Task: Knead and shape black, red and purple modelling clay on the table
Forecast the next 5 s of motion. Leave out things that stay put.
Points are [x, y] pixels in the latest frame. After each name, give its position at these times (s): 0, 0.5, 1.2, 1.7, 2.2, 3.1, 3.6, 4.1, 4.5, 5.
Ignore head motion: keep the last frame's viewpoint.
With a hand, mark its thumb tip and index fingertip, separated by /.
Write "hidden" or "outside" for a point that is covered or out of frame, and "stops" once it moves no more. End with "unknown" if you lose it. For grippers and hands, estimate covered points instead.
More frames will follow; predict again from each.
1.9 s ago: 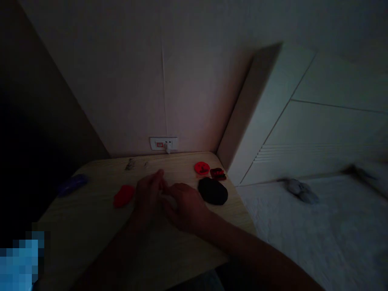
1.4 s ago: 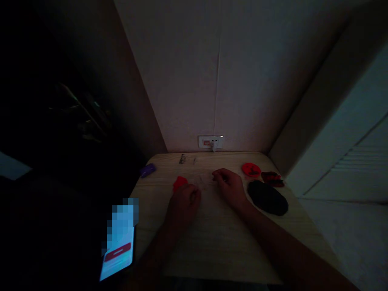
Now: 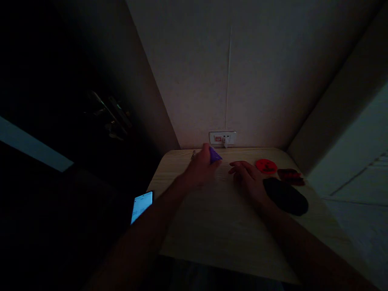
purple modelling clay: [214, 155] [225, 170] [224, 173] [225, 174] [225, 174] [224, 173] [227, 180] [228, 179] stops
left hand: [217, 160]/[211, 152] [231, 176]/[225, 166] [230, 179]/[228, 171] [232, 180]/[229, 172] [233, 181]/[228, 172] [233, 181]/[227, 169] [237, 191]/[232, 177] [237, 188]/[232, 175] [239, 190]/[235, 173] [238, 184]/[234, 172]
right hand: [234, 164]/[229, 167] [230, 168]/[230, 175] [233, 168]/[233, 173] [232, 170]/[233, 175] [231, 173]/[232, 175] [232, 170]/[233, 174] [234, 180]/[236, 185] [236, 178]/[238, 183] stops

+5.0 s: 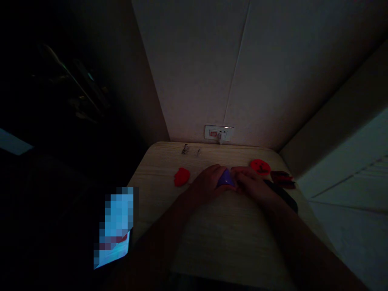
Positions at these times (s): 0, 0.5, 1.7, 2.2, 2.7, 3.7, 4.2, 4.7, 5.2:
left hand: [233, 186]/[229, 172] [234, 187]/[228, 173] [235, 190]/[225, 174] [234, 191]/[224, 176] [234, 192]/[222, 174] [233, 189]/[221, 173] [232, 188]/[220, 172] [233, 190]/[222, 174] [233, 194]/[223, 179]
right hand: [231, 176]/[234, 184] [231, 176]/[235, 184] [230, 180]/[233, 185] [228, 180]/[233, 186] [227, 175]/[230, 183] [227, 173]/[230, 181] [227, 172]/[228, 179] [228, 180]/[230, 183] [229, 183]/[232, 189]

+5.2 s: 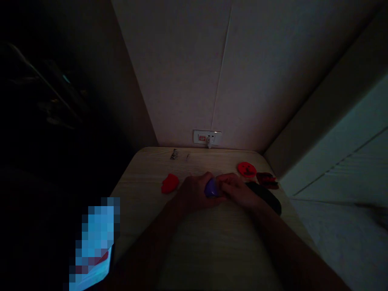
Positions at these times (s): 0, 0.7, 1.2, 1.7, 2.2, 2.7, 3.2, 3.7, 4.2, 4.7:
purple modelling clay: [212, 188] [210, 188] [210, 168] [212, 168] [211, 170] [213, 179] [209, 181] [208, 175] [209, 178] [211, 180]
left hand: [222, 199]/[212, 183] [221, 197]/[212, 183] [212, 176]/[208, 177] [210, 179]/[210, 184] [207, 179]/[206, 184] [218, 193]/[217, 168] [214, 187]/[213, 174] [213, 181]/[210, 168] [210, 183]/[212, 175] [211, 184]/[214, 177]
right hand: [218, 187]/[220, 193] [220, 187]/[225, 193] [214, 179]/[215, 186] [215, 181]/[218, 188] [216, 179]/[220, 186] [218, 182]/[221, 188] [221, 182]/[223, 188] [219, 174]/[220, 171] [216, 178]/[213, 180] [216, 176]/[216, 180]

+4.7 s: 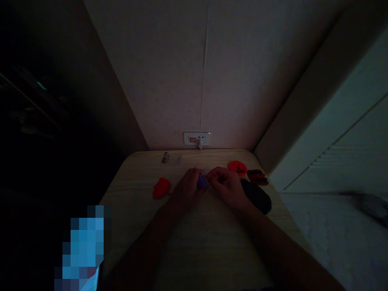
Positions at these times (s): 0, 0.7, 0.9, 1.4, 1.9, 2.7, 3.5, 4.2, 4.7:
left hand: [202, 186]/[205, 178] [200, 183]/[199, 174] [200, 183]/[199, 176] [202, 184]/[199, 179] [206, 186]/[198, 181] [204, 193]/[203, 175] [207, 189]/[204, 180] [206, 186]/[206, 169] [204, 185]/[207, 170]
right hand: [207, 177]/[207, 181] [206, 182]/[202, 180] [202, 181]/[201, 179] [199, 185]/[201, 187] [201, 184]/[199, 181] [200, 185]/[198, 182] [207, 177]/[207, 177] [206, 176]/[203, 176] [207, 180]/[202, 177]

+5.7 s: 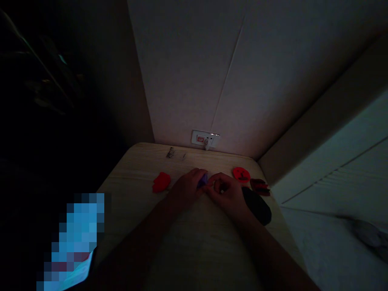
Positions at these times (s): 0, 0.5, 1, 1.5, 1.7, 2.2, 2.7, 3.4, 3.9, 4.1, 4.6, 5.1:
purple modelling clay: [203, 180] [205, 182] [200, 188] [199, 181] [197, 181] [196, 179] [195, 176] [195, 175] [193, 175] [193, 175] [200, 175] [204, 174]
left hand: [207, 185]/[208, 175] [213, 186]/[212, 183] [216, 188]/[213, 191] [213, 183]/[210, 180] [212, 183]/[206, 182] [211, 187]/[203, 180] [209, 183]/[201, 175] [209, 183]/[200, 175] [208, 182]/[199, 174] [208, 182]/[199, 174] [205, 172]/[207, 169] [208, 175]/[209, 167]
right hand: [204, 188]/[208, 185] [213, 178]/[213, 183] [215, 182]/[208, 184] [217, 181]/[209, 183] [213, 183]/[207, 182] [210, 187]/[204, 181] [211, 185]/[205, 181] [210, 186]/[203, 174] [207, 192]/[200, 177] [207, 188]/[200, 176] [210, 181]/[207, 175] [214, 175]/[215, 176]

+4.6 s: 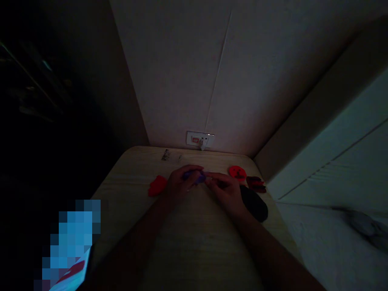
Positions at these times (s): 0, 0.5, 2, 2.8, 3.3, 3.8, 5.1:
purple modelling clay: [196, 176] [199, 174] [196, 183] [196, 177] [198, 189] [196, 190] [199, 182]
left hand: [201, 173]/[203, 170] [203, 176]/[205, 168] [193, 170]/[197, 178] [191, 169]/[197, 175] [204, 193]/[202, 190] [205, 197]/[199, 195] [200, 186]/[203, 177]
right hand: [205, 181]/[203, 176] [210, 175]/[211, 177] [197, 190]/[197, 177] [199, 190]/[198, 175] [206, 194]/[197, 189] [198, 207]/[192, 193] [198, 191]/[198, 178]

